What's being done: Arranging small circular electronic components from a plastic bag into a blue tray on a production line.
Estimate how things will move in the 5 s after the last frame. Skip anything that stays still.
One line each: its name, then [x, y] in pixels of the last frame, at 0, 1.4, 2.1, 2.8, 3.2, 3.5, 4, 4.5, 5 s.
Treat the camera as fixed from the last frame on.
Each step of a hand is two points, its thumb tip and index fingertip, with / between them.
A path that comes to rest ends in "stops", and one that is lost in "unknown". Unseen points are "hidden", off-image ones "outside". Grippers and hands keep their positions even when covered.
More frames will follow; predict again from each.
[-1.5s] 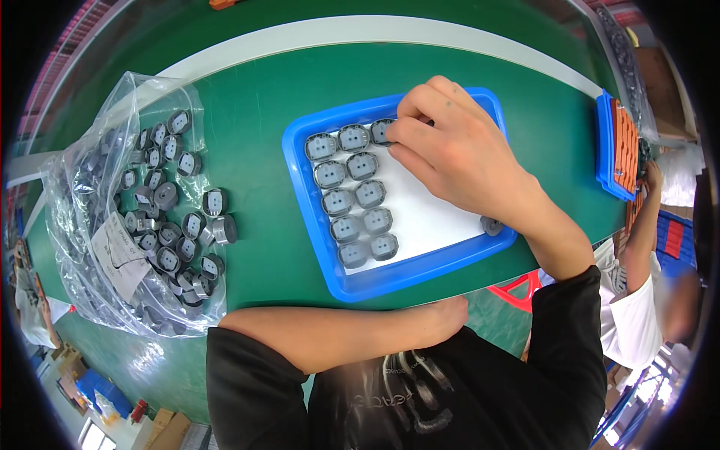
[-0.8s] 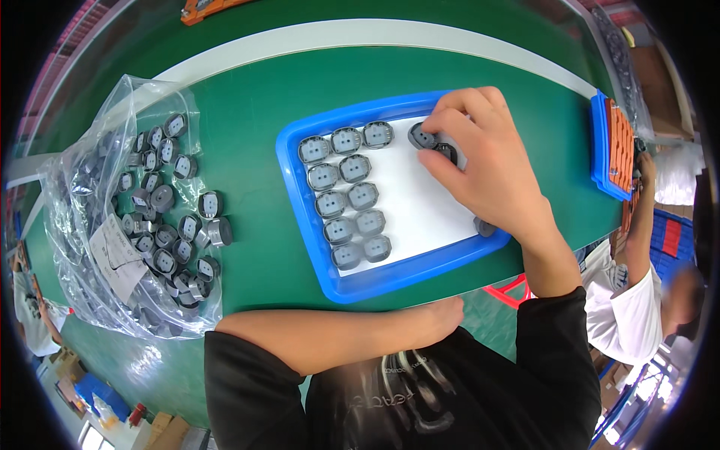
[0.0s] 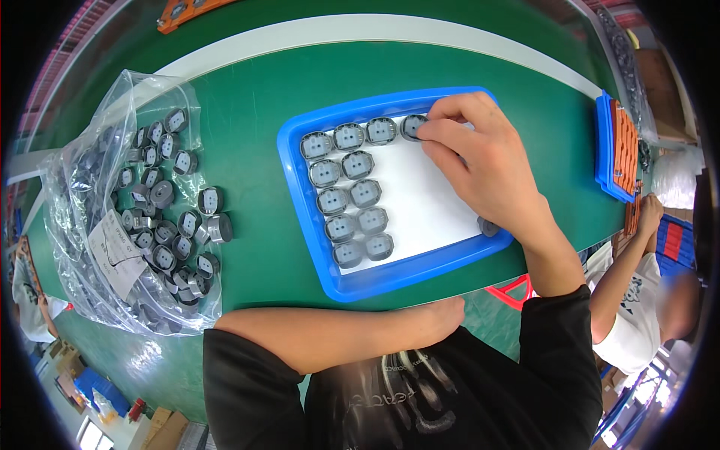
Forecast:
small gray round component: [488, 225] [488, 225] [488, 225] [488, 225] [488, 225] [488, 225] [487, 224] [492, 185] [471, 141]
right hand: [434, 143]/[427, 132] [423, 141]/[421, 132] [460, 148]/[452, 120] [453, 135]/[454, 125] [481, 172]/[477, 143] [492, 227]/[473, 200] [510, 259]/[487, 221] [492, 207]/[496, 183] [490, 168]/[479, 140]

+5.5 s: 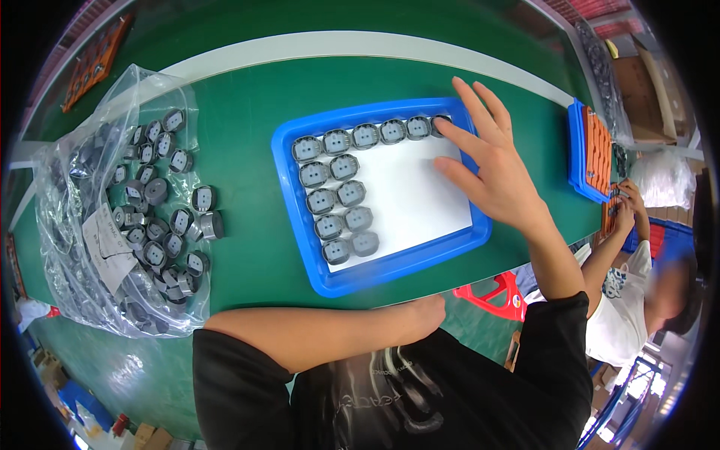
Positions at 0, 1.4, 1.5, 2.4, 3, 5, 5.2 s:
small gray round component: [212, 225] [212, 225] [212, 225] [398, 181] [401, 188] [370, 161] [370, 161]
small gray round component: [204, 199] [204, 199] [204, 199] [428, 172] [440, 192] [480, 148] [428, 190]
left hand: [413, 314]/[413, 309] [426, 306]/[420, 300] [429, 304]/[425, 296] [411, 300]/[404, 293] [419, 324]/[414, 319] [424, 317]/[418, 304] [418, 313]/[411, 310]
right hand: [446, 161]/[440, 127] [286, 225]/[222, 198] [248, 228]/[197, 204] [414, 198]/[403, 165] [408, 210]/[397, 174] [481, 120]/[456, 96] [432, 210]/[406, 173]

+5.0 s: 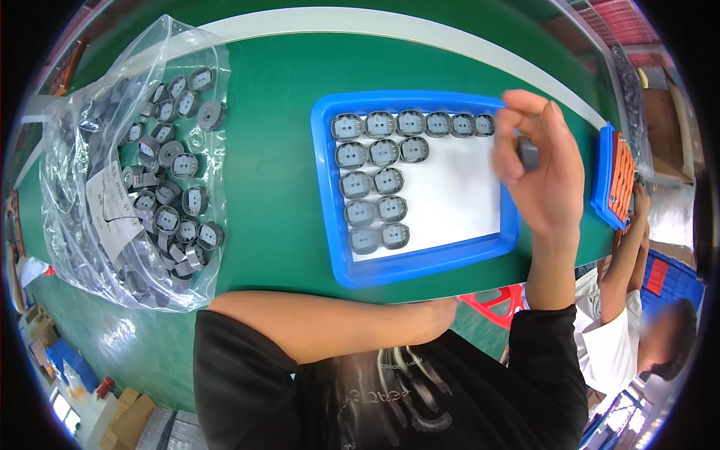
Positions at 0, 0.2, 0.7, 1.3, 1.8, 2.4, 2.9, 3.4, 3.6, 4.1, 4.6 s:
small gray round component: [526, 154] [472, 188] [450, 182] [456, 181] [450, 180] [452, 168] [453, 178] [445, 166] [444, 162] [442, 153] [441, 147]
left hand: [433, 316]/[429, 302] [427, 311]/[421, 307] [424, 314]/[419, 312] [422, 314]/[417, 309] [425, 312]/[419, 307] [426, 310]/[419, 305] [426, 312]/[419, 309] [423, 313]/[417, 309] stops
right hand: [531, 126]/[509, 98] [472, 209]/[452, 167] [456, 195]/[452, 178] [456, 195]/[457, 188] [450, 199]/[447, 183] [452, 191]/[450, 180] [456, 202]/[454, 197] [457, 188]/[460, 176] [455, 182]/[456, 172] [453, 170]/[453, 160] [450, 166]/[448, 151]

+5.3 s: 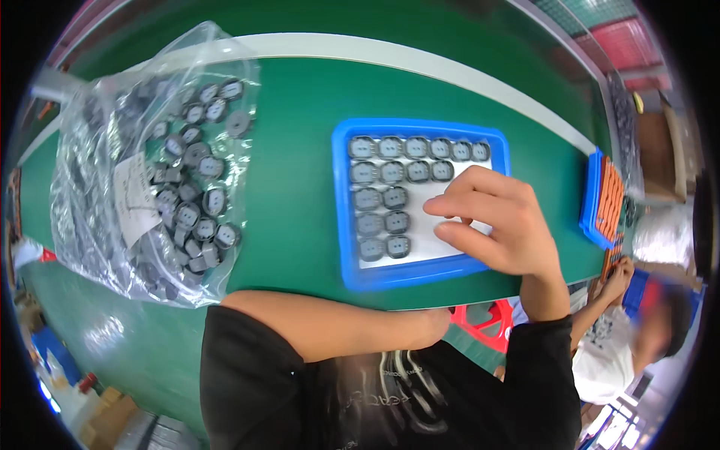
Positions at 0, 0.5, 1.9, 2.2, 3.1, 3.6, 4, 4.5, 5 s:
small gray round component: hidden hidden [447, 213] [463, 200] [461, 177] [458, 175] stops
small gray round component: hidden hidden [482, 223] [488, 207] [496, 179] [500, 172] [503, 166] [507, 159] [491, 205]
left hand: [424, 319]/[419, 314] [481, 280]/[490, 287] [423, 332]/[415, 330] [427, 330]/[418, 328] [416, 328]/[413, 323] [417, 328]/[413, 325] [414, 332]/[411, 326] stops
right hand: [436, 230]/[421, 209] [226, 125]/[202, 103] [459, 219]/[460, 207] [462, 208]/[468, 190] [477, 191]/[473, 187] [476, 185]/[473, 179] [468, 188]/[471, 179] [511, 172]/[505, 148] [498, 203]/[492, 190]

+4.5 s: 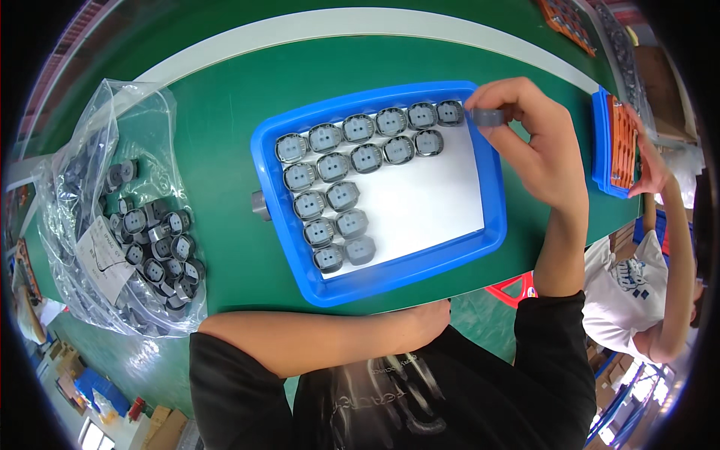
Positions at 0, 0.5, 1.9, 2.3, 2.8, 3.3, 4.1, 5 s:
small gray round component: [487, 117] [475, 177] [454, 141] [453, 154] [454, 142] [454, 136] hidden hidden
right hand: [496, 132]/[481, 103] [485, 172]/[473, 159] [469, 157]/[468, 149] [472, 166]/[467, 150] [462, 158]/[472, 151] [468, 147]/[467, 147] [442, 158]/[437, 150] [442, 155]/[435, 145]

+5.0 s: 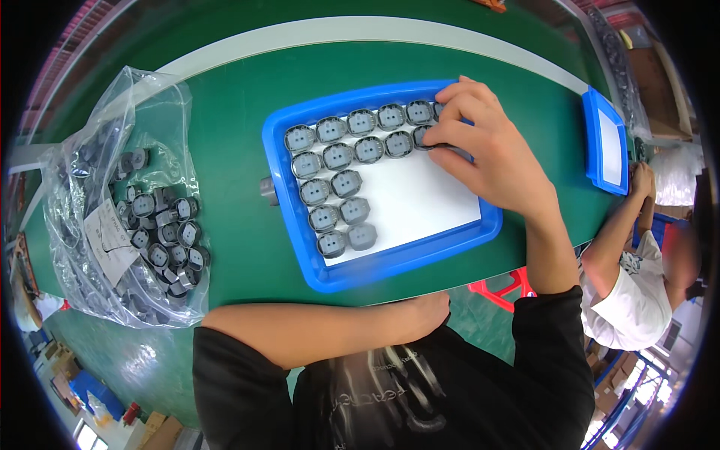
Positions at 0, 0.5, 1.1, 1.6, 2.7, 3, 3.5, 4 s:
right hand: [442, 152]/[434, 141] [441, 153]/[434, 141] [421, 159]/[408, 113] [401, 191]/[394, 169] [437, 179]/[428, 160] stops

